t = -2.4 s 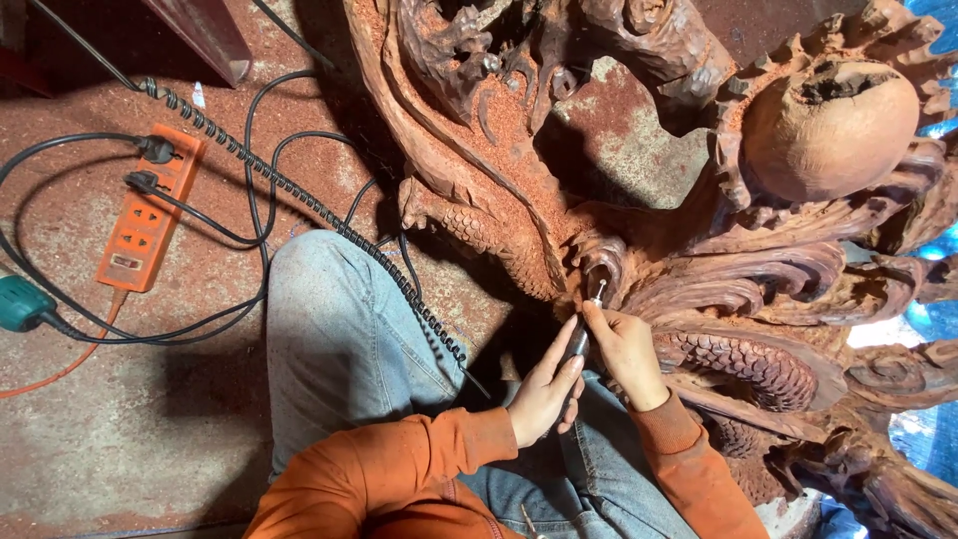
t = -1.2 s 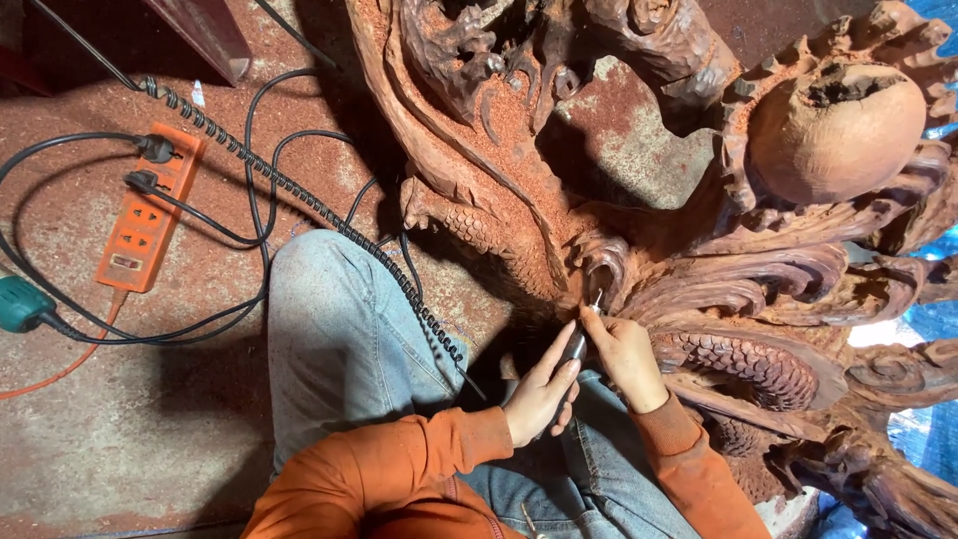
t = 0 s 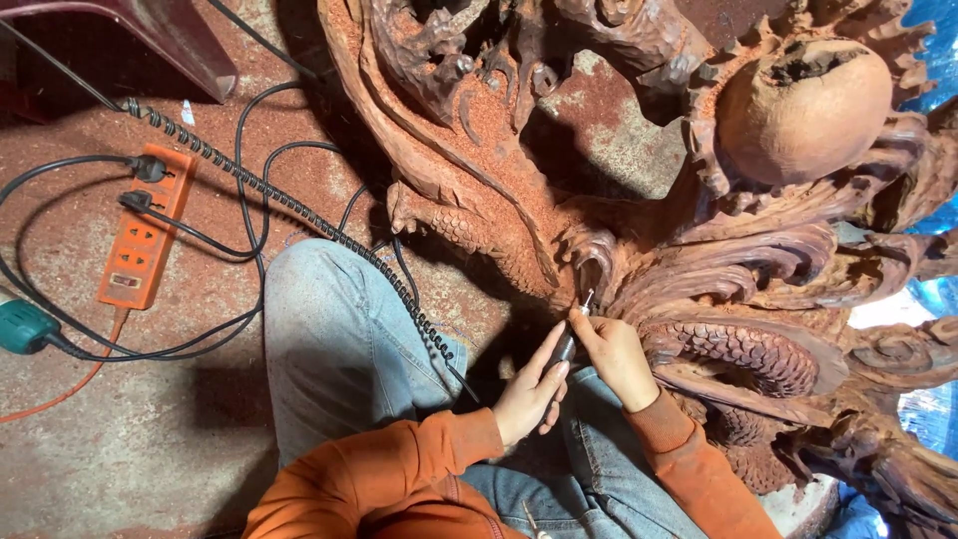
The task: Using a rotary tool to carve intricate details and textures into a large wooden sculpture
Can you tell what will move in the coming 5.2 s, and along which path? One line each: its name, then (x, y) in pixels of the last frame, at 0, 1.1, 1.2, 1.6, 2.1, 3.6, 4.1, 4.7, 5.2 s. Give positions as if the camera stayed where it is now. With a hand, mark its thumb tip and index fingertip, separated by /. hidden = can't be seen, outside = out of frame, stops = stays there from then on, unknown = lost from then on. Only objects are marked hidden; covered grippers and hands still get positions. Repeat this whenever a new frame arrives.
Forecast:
black rotary carving handpiece: (561, 356) (563, 367) (561, 369) (565, 369) (576, 351) (581, 340) (580, 346) stops
left hand: (561, 365)/(559, 325) (565, 380)/(566, 334) (563, 382)/(564, 336) (567, 384)/(567, 338) (579, 365)/(579, 317) (577, 353)/(585, 307) (578, 360)/(582, 314) stops
right hand: (573, 314)/(584, 355) (584, 326)/(583, 360) (582, 328)/(581, 364) (586, 329)/(580, 362) (598, 311)/(591, 350) (606, 305)/(601, 340) (605, 312)/(597, 342) (604, 313)/(599, 348) (604, 310)/(604, 349)

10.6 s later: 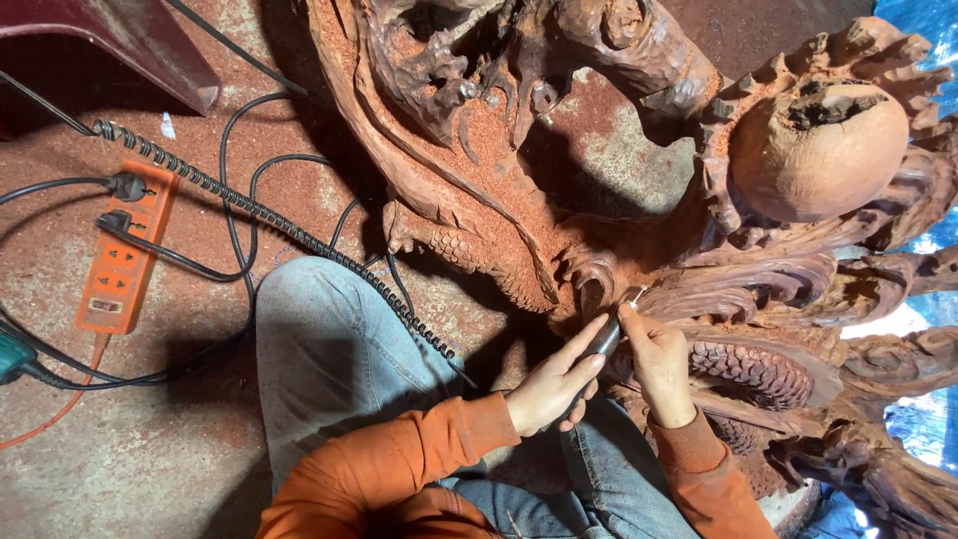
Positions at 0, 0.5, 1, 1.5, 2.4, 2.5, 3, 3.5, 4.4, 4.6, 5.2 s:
black rotary carving handpiece: (597, 349) (587, 358) (595, 348) (587, 355) (590, 351) (586, 353) (591, 345) (607, 331) (597, 336) (606, 333) (607, 329)
left hand: (596, 355)/(599, 317) (587, 361)/(589, 325) (593, 353)/(597, 317) (585, 360)/(588, 324) (587, 357)/(590, 322) (584, 359)/(587, 324) (590, 351)/(594, 316) (603, 341)/(615, 305) (596, 343)/(606, 310) (601, 341)/(612, 306) (601, 338)/(614, 304)
right hand: (625, 311)/(617, 347) (612, 320)/(608, 352) (622, 310)/(615, 346) (610, 314)/(617, 362) (614, 315)/(615, 354) (611, 318)/(613, 357) (618, 309)/(615, 346) (643, 297)/(636, 341) (630, 303)/(627, 346) (639, 298)/(633, 342) (641, 295)/(634, 338)

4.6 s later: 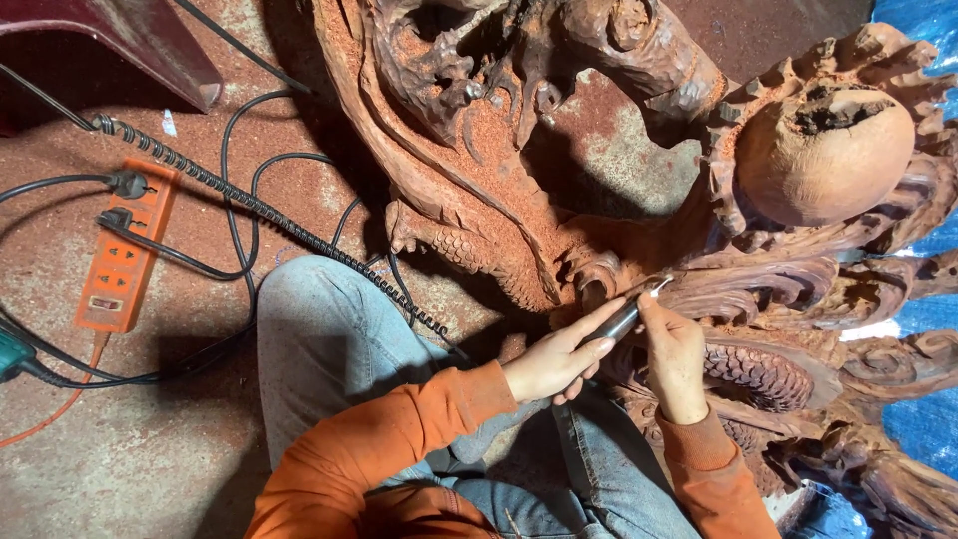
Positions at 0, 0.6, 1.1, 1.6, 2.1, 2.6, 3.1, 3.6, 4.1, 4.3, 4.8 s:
black rotary carving handpiece: (609, 332) (610, 328) (598, 337) (600, 336) (591, 342) (596, 341) (594, 345) (580, 361) (552, 387) (540, 403) (541, 396)
left hand: (604, 341)/(615, 306) (604, 338)/(617, 304) (596, 343)/(606, 310) (599, 345)/(610, 309) (589, 347)/(598, 314) (593, 347)/(601, 313) (593, 354)/(595, 318) (583, 370)/(584, 329) (558, 397)/(564, 352) (543, 417)/(542, 362) (582, 487)/(578, 450)
right hand: (642, 298)/(636, 342) (644, 295)/(637, 338) (634, 304)/(629, 345) (638, 303)/(631, 342) (625, 308)/(620, 344) (625, 306)/(624, 349) (618, 311)/(616, 349) (605, 323)/(597, 356) (578, 343)/(566, 375) (556, 363)/(545, 382) (546, 376)/(542, 391)

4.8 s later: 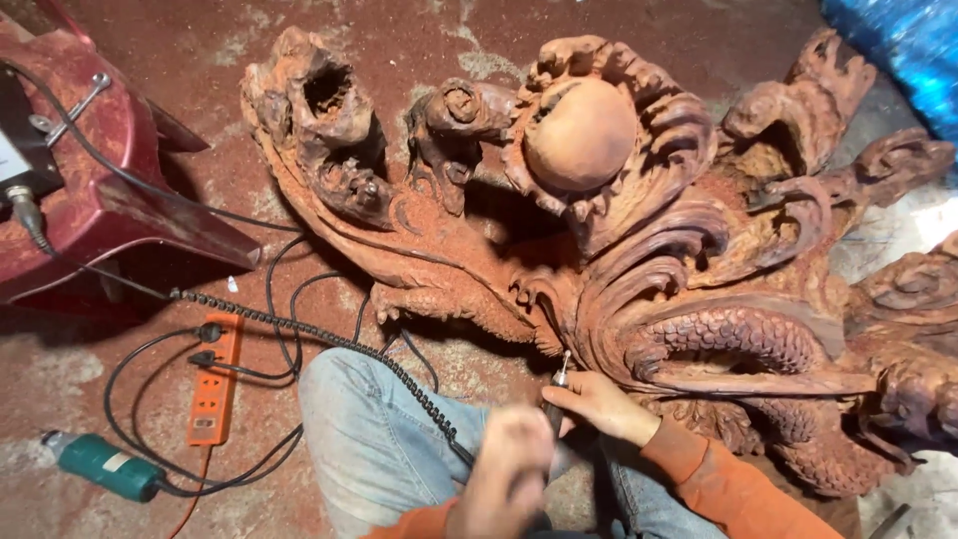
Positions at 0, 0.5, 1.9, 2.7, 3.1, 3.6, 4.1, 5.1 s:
black rotary carving handpiece: (552, 415) (553, 428) (559, 391) (558, 399) (557, 400) (557, 399) (557, 379) (551, 366)
left hand: (552, 468)/(540, 436) outside/(553, 538) (558, 399)/(553, 353) (556, 408)/(549, 365) (555, 408)/(548, 365) (555, 407)/(550, 366) (557, 391)/(553, 344) (549, 376)/(549, 336)
right hand: (548, 395)/(555, 412) (548, 379)/(558, 413) (557, 345)/(569, 377) (555, 355)/(572, 387) (553, 356)/(572, 389) (556, 356)/(570, 388) (564, 335)/(571, 369) (557, 326)/(571, 365)

